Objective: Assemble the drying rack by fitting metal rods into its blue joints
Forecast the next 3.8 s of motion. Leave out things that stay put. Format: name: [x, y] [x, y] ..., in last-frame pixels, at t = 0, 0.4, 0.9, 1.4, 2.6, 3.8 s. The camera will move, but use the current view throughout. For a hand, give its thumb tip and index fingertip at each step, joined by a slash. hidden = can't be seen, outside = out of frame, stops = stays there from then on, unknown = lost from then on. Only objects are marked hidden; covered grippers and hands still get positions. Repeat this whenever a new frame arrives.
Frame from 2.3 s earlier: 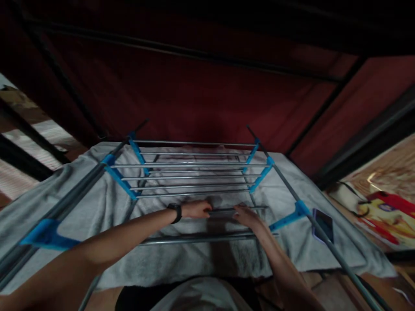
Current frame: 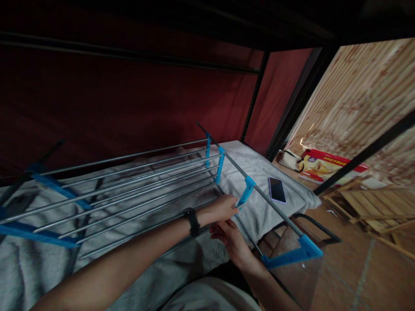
thin silver metal rod: [165, 244] [159, 243] [150, 258] [176, 241] [156, 250] [155, 254]
left hand: [237, 212]/[237, 212] [244, 210]/[243, 208] [243, 211]/[247, 212] [245, 211]/[249, 210] [241, 203]/[245, 198] [242, 205]/[246, 202]
right hand: [218, 219]/[216, 221] [243, 220]/[239, 221] [245, 203]/[244, 195] [246, 205]/[244, 196] [244, 204]/[241, 195] [243, 208]/[240, 196]

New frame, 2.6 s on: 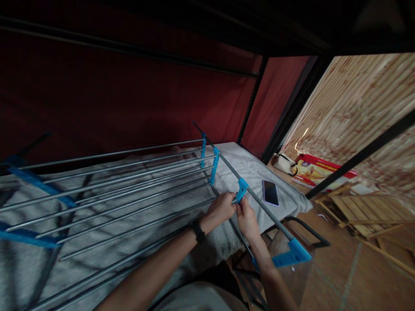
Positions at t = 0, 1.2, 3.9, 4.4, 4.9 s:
drying rack frame with blue joints: [149, 197] [152, 198] [153, 213] [153, 213] [155, 208]
left hand: [234, 205]/[238, 200] [234, 207]/[239, 204] [128, 297]/[131, 272] outside outside

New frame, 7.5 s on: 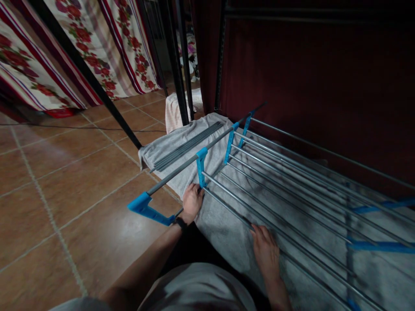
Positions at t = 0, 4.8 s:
thin silver metal rod: [274, 213] [272, 227]
left hand: [202, 189]/[203, 191] [209, 176]/[210, 170]
right hand: [254, 233]/[251, 227] [286, 246]/[281, 235]

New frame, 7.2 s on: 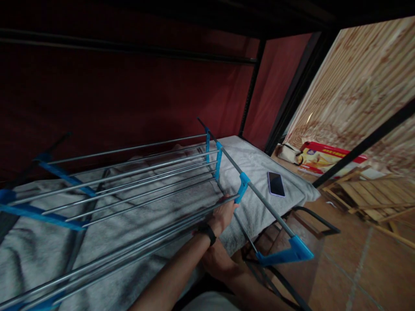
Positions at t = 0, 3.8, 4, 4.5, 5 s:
thin silver metal rod: [159, 239] [155, 247] stops
left hand: [238, 206]/[236, 206] [217, 209]/[225, 199] stops
right hand: [200, 248]/[193, 246] [235, 201]/[236, 190] stops

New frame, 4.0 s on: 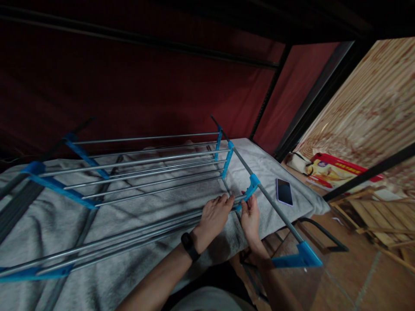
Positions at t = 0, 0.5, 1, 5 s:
drying rack frame with blue joints: [169, 186] [169, 186] [169, 187] [165, 195]
left hand: [225, 206]/[234, 197] [225, 207]/[234, 197] [227, 206]/[235, 197] outside

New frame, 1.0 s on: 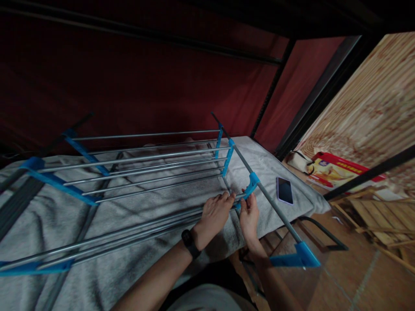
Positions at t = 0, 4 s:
drying rack frame with blue joints: [169, 184] [157, 195]
left hand: [227, 204]/[235, 196] outside

